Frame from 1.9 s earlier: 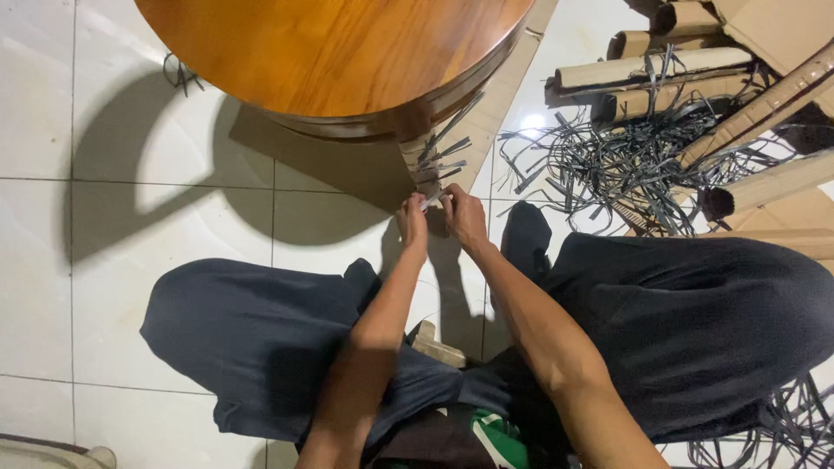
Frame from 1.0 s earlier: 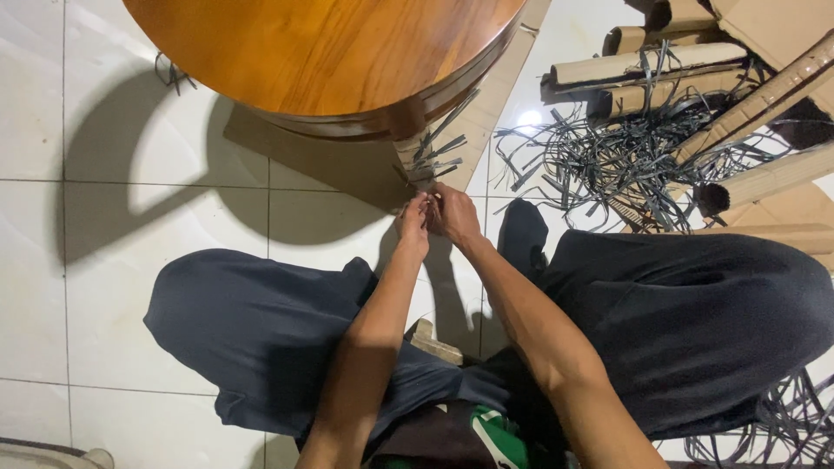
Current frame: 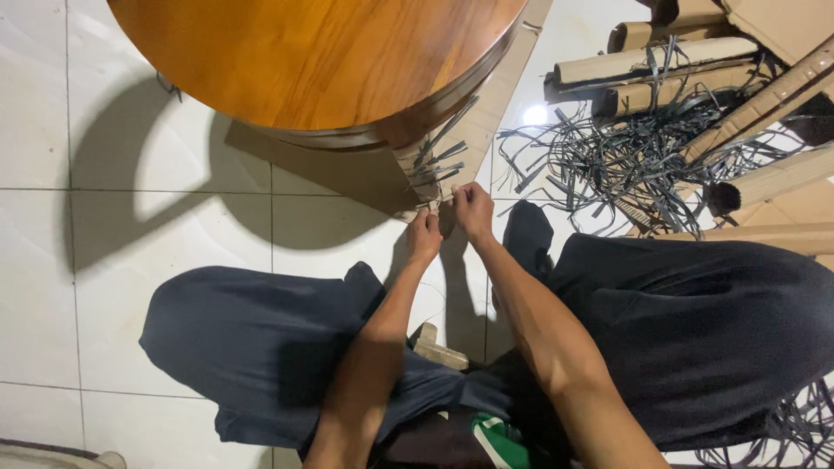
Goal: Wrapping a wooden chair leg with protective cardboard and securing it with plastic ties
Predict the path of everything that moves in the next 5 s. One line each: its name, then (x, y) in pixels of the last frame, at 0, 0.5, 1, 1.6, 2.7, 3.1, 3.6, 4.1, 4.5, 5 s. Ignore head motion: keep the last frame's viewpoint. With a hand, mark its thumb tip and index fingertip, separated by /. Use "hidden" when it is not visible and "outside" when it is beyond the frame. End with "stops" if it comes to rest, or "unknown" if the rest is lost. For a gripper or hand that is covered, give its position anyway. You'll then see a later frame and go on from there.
black plastic tie: (438, 202) (430, 212) (430, 211) (429, 216) (428, 221) (431, 215) (444, 203) stops
left hand: (432, 215)/(436, 223) (413, 233)/(414, 237) (408, 221)/(403, 233) (421, 228)/(416, 233) (424, 225)/(420, 230) (422, 217)/(416, 224) (439, 197)/(427, 202) stops
right hand: (453, 188)/(457, 197) (444, 178)/(450, 180) (444, 174)/(448, 185) (449, 190)/(443, 189) (442, 213)/(442, 189) (431, 215)/(436, 218) (451, 206)/(446, 212) (452, 196)/(453, 180) (460, 201)/(456, 209) (461, 202)/(460, 215)

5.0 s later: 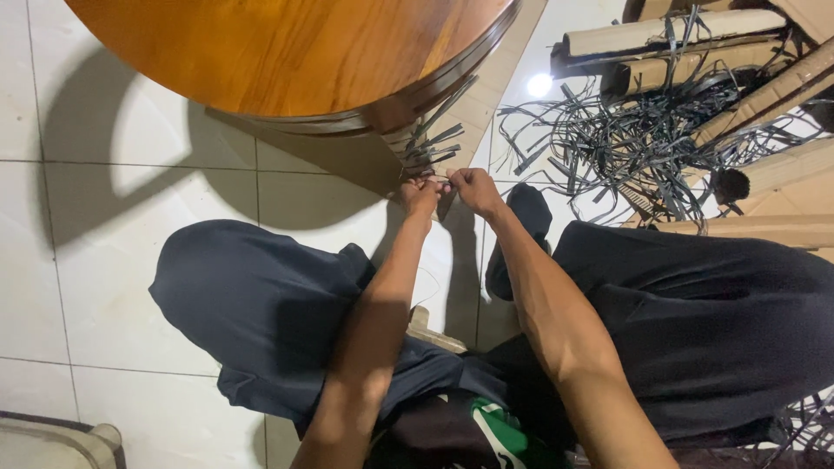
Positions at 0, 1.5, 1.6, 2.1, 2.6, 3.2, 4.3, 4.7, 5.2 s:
left hand: (434, 176)/(421, 179) (430, 182)/(428, 185) (434, 183)/(432, 185) (423, 180)/(425, 188) (422, 193)/(430, 203) (423, 195)/(427, 204) (435, 173)/(426, 179) stops
right hand: (453, 175)/(452, 189) (434, 176)/(435, 172) (437, 174)/(438, 178) (439, 165)/(443, 184) (448, 161)/(445, 170) (441, 155)/(441, 165) (448, 183)/(443, 187) (445, 181)/(446, 185) (441, 169)/(441, 167)

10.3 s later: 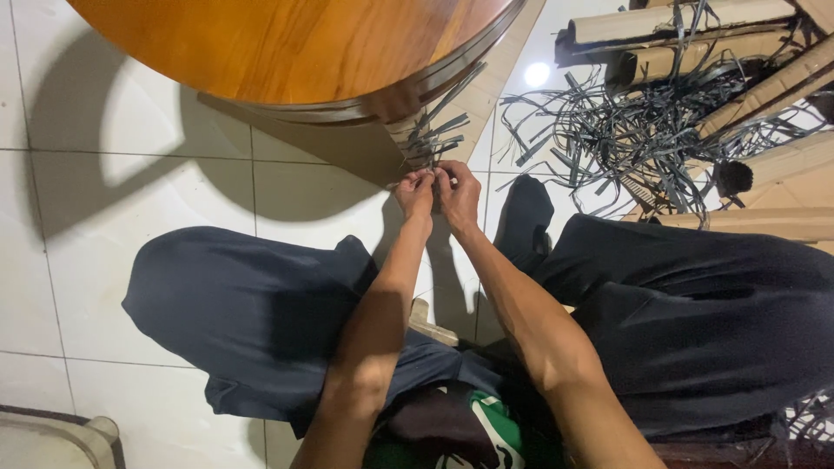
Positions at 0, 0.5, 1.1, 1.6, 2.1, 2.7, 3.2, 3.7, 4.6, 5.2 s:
black plastic tie: (434, 169) (431, 169) (428, 170) (426, 171) (427, 171) (423, 171) (417, 172) (422, 168) (432, 166) (439, 244)
left hand: (433, 172)/(422, 176) (430, 171)/(424, 173) (424, 173)/(422, 173) (426, 174)/(423, 173) (422, 170)/(422, 174) (424, 177)/(422, 175) (409, 167)/(399, 180) (423, 172)/(415, 173) (417, 186)/(386, 189) (336, 154)/(331, 140)
right hand: (438, 169)/(436, 165) (436, 168)/(432, 167) (431, 174)/(428, 171) (431, 175)/(429, 173) (432, 173)/(426, 175) (429, 172)/(428, 170) (416, 176)/(422, 175) (425, 168)/(423, 171) (462, 145)/(457, 148) outside

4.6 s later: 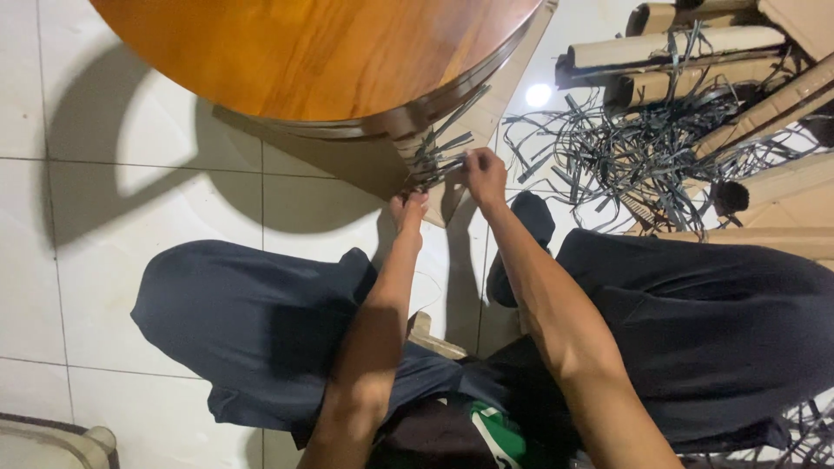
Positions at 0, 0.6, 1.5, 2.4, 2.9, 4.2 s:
round-seat wooden chair: (318, 47) (318, 47) outside outside outside (327, 2)
black plastic tie: (440, 173) (444, 235) (444, 235) hidden hidden hidden
left hand: (426, 194)/(396, 198) (350, 159)/(346, 146) (218, 116)/(220, 87) (210, 340)/(217, 320) outside/(225, 455) (207, 238)/(213, 220)
right hand: (470, 155)/(465, 157) (591, 3)/outside outside (543, 40)/(499, 54) (519, 114)/(464, 87) (542, 142)/(476, 135)

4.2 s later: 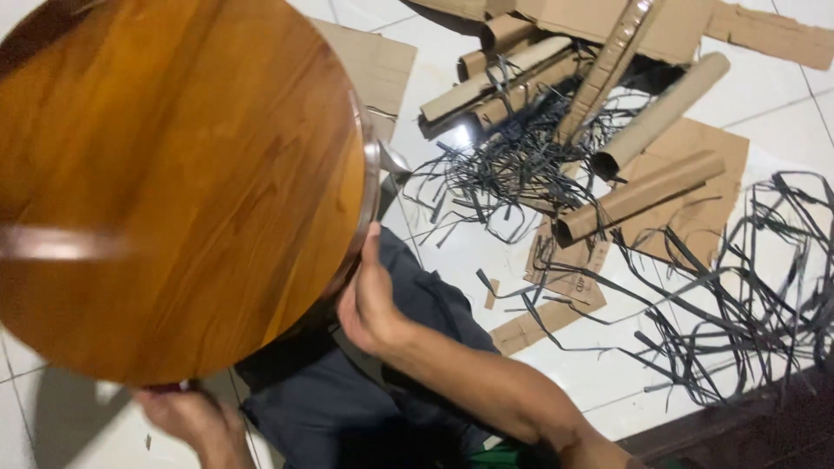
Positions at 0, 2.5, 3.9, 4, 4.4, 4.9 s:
round-seat wooden chair: (176, 182) (176, 193) (175, 209) (174, 207) (177, 208) (181, 210)
long taped cardboard sleeve: (607, 65) (587, 78) (600, 89) stops
left hand: (146, 382)/(152, 364) (195, 358)/(194, 348) (182, 380)/(186, 360) (125, 381)/(128, 356) unknown
right hand: (376, 222)/(345, 224) (563, 126)/(563, 115) (497, 181)/(505, 155) (499, 187)/(506, 166) (601, 201)/(622, 182) (551, 188)/(563, 167)

